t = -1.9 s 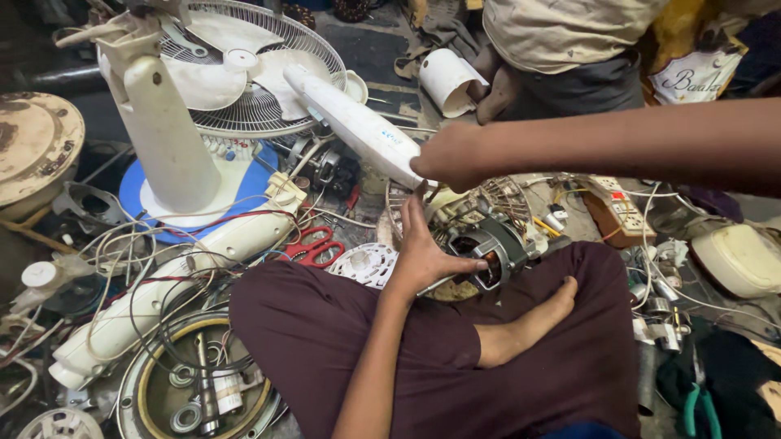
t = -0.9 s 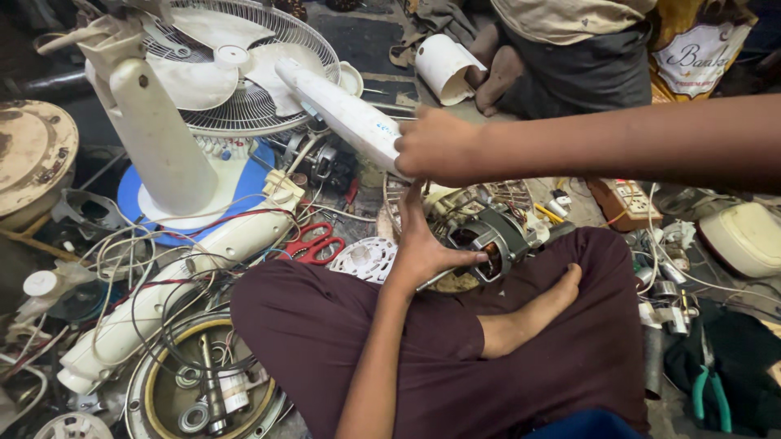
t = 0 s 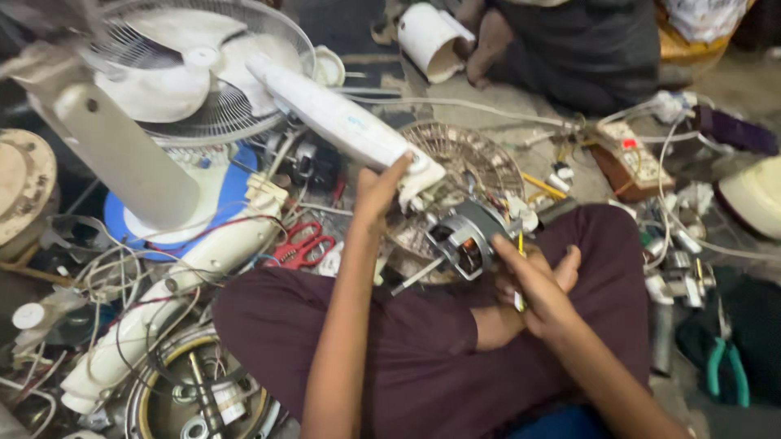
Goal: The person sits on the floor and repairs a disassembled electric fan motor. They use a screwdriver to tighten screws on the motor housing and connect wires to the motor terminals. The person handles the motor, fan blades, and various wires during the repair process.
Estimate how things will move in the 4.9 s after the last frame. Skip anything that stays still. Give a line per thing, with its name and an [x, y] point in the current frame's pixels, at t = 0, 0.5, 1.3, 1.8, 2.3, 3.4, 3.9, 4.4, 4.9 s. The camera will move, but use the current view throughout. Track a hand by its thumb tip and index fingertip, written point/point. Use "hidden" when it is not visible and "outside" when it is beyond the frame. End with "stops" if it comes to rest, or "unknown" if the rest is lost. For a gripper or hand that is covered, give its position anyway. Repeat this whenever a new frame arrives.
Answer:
grey fan motor with white gearbox: [473, 237] [467, 236] [479, 248] [499, 234] [489, 241] [449, 259] [449, 252] [447, 252] [442, 243]
white fan column with blue writing: [342, 122] [342, 118] [345, 125] [343, 104] [340, 103] [383, 110] stops
yellow-handled screwdriver: [520, 278] [508, 283] [517, 289] [536, 258] [530, 252] [506, 293] [529, 238] [512, 267] [498, 292]
left hand: [403, 156]/[402, 160] [407, 150]/[406, 151] [416, 164]/[409, 161] [414, 155]/[411, 152] [415, 158]/[408, 154] [474, 268]/[425, 207] [468, 275]/[418, 220] [465, 277]/[388, 240] [462, 269]/[402, 256]
right hand: [503, 243]/[500, 254] [492, 236]/[510, 248] [506, 245]/[517, 251] [494, 269]/[538, 223] [494, 256]/[523, 215] [485, 307]/[495, 266] [507, 235]/[493, 218] [503, 234]/[482, 228] [479, 263]/[474, 269]

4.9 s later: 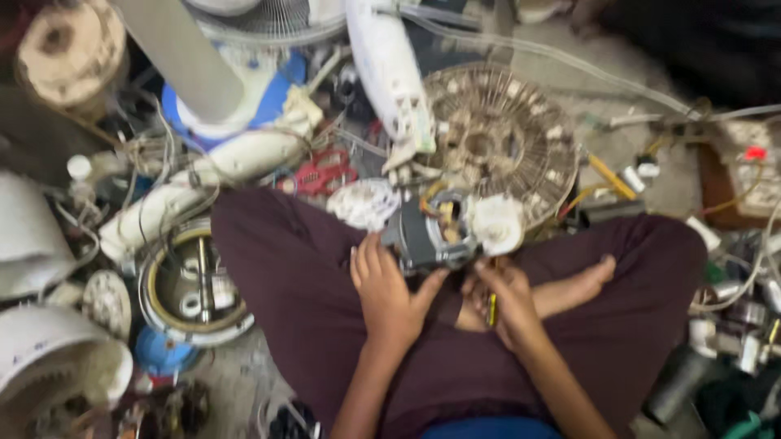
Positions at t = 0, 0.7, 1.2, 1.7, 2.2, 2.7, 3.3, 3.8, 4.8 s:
yellow-handled screwdriver: [492, 305] [485, 290] stops
right hand: [481, 267]/[476, 270] [469, 268]/[464, 269] stops

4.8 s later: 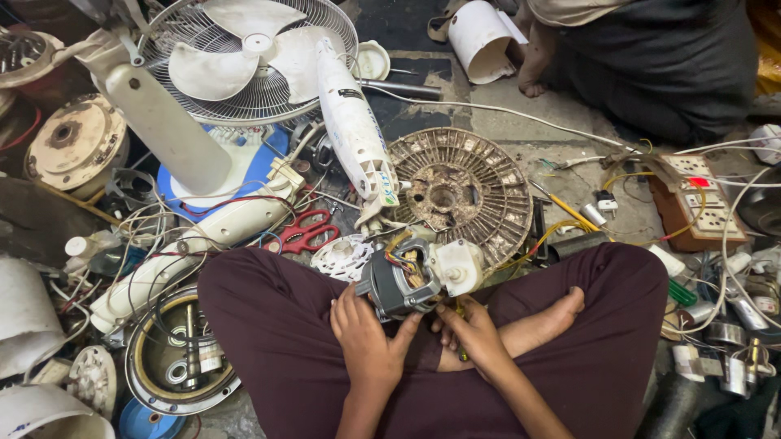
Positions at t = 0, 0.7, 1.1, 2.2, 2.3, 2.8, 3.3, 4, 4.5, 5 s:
grey fan motor with white gearbox: [417, 276] [417, 275] [416, 276] [401, 255] [391, 252] [378, 265] stops
yellow-handled screwdriver: [460, 324] [460, 324] [461, 325] [460, 293] [445, 296] [427, 302] [419, 307] stops
left hand: [418, 313]/[362, 288] [418, 313]/[361, 287] [419, 313]/[362, 286] [405, 306]/[350, 248] [398, 302]/[345, 247] [393, 308]/[359, 264] [396, 308]/[362, 262] stops
right hand: [442, 307]/[439, 308] [443, 308]/[439, 308] [443, 308]/[439, 308] [416, 298]/[444, 245] [401, 302]/[437, 238] [385, 310]/[415, 247] [384, 307]/[416, 246] [387, 306]/[420, 247] stops

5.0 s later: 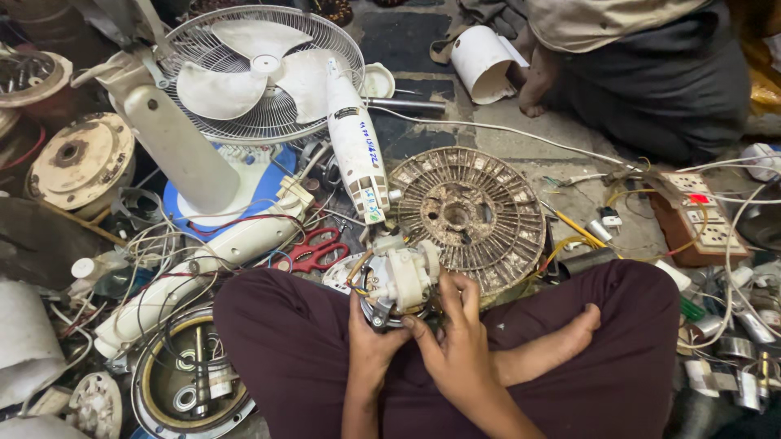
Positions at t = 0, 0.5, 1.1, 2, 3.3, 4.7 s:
grey fan motor with white gearbox: [397, 280] [393, 281] [391, 291] [436, 152] [448, 194] [448, 194]
white fan column with blue writing: [355, 144] [355, 144] [362, 153] [343, 108] [337, 118] [337, 118]
yellow-handled screwdriver: [441, 317] [443, 300] hidden hidden [591, 300] [541, 294]
left hand: [418, 325]/[377, 275] [415, 322]/[373, 272] [414, 327]/[378, 284] [457, 216]/[425, 182] [350, 263]/[338, 261] [358, 263]/[347, 271]
right hand: [409, 317]/[439, 263] [403, 317]/[431, 255] [395, 330]/[388, 244] [446, 166]/[434, 90] [588, 278]/[576, 276] [525, 297]/[530, 285]

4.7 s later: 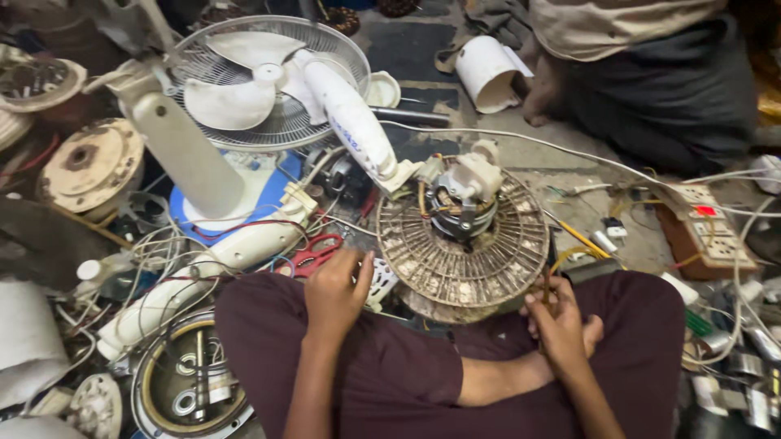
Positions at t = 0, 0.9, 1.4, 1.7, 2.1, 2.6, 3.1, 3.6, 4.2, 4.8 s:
white fan column with blue writing: [350, 122] [350, 122] [350, 122] [350, 122] [350, 122] [339, 113] [362, 110] [354, 111] [354, 105] [354, 103]
left hand: [372, 256]/[361, 264] [385, 198]/[370, 200] [388, 194]/[393, 193] [382, 199]/[392, 198] [383, 200]/[390, 208] [383, 198]/[388, 200] [395, 182]/[405, 160] [412, 169]/[417, 155] [414, 169]/[414, 162] [425, 177]/[428, 174]
right hand: [530, 295]/[535, 284] [525, 294]/[529, 285] [523, 295]/[528, 285] [521, 291]/[525, 282] [472, 99]/[472, 93] [361, 172]/[361, 102] [382, 127]/[387, 106] [403, 151]/[405, 130] [417, 144]/[412, 125] [399, 145]/[401, 127]

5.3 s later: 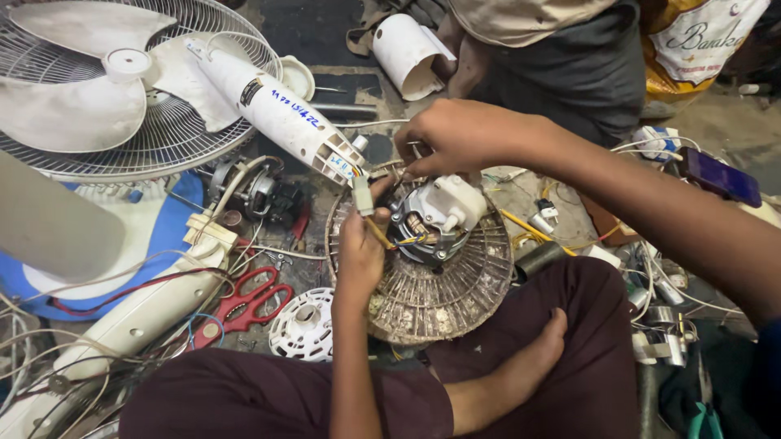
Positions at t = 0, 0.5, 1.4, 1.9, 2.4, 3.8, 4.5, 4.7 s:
white fan column with blue writing: [278, 110] [277, 116] [275, 125] [264, 140] [265, 136] [307, 128] stops
yellow-handled screwdriver: hidden hidden hidden hidden hidden [497, 350] [465, 373] [458, 378]
left hand: [384, 205]/[390, 181] [391, 207]/[393, 187] [383, 224]/[382, 220] [382, 220]/[381, 224] [375, 214]/[382, 228] [396, 240]/[391, 222] [394, 238]/[392, 224] [401, 246]/[391, 215]
right hand: [411, 179]/[414, 162] [441, 158]/[463, 131] [450, 209]/[455, 162] [453, 208]/[450, 166] [451, 207]/[447, 164] [508, 349]/[486, 321] [452, 355]/[423, 356] [430, 376]/[410, 387]

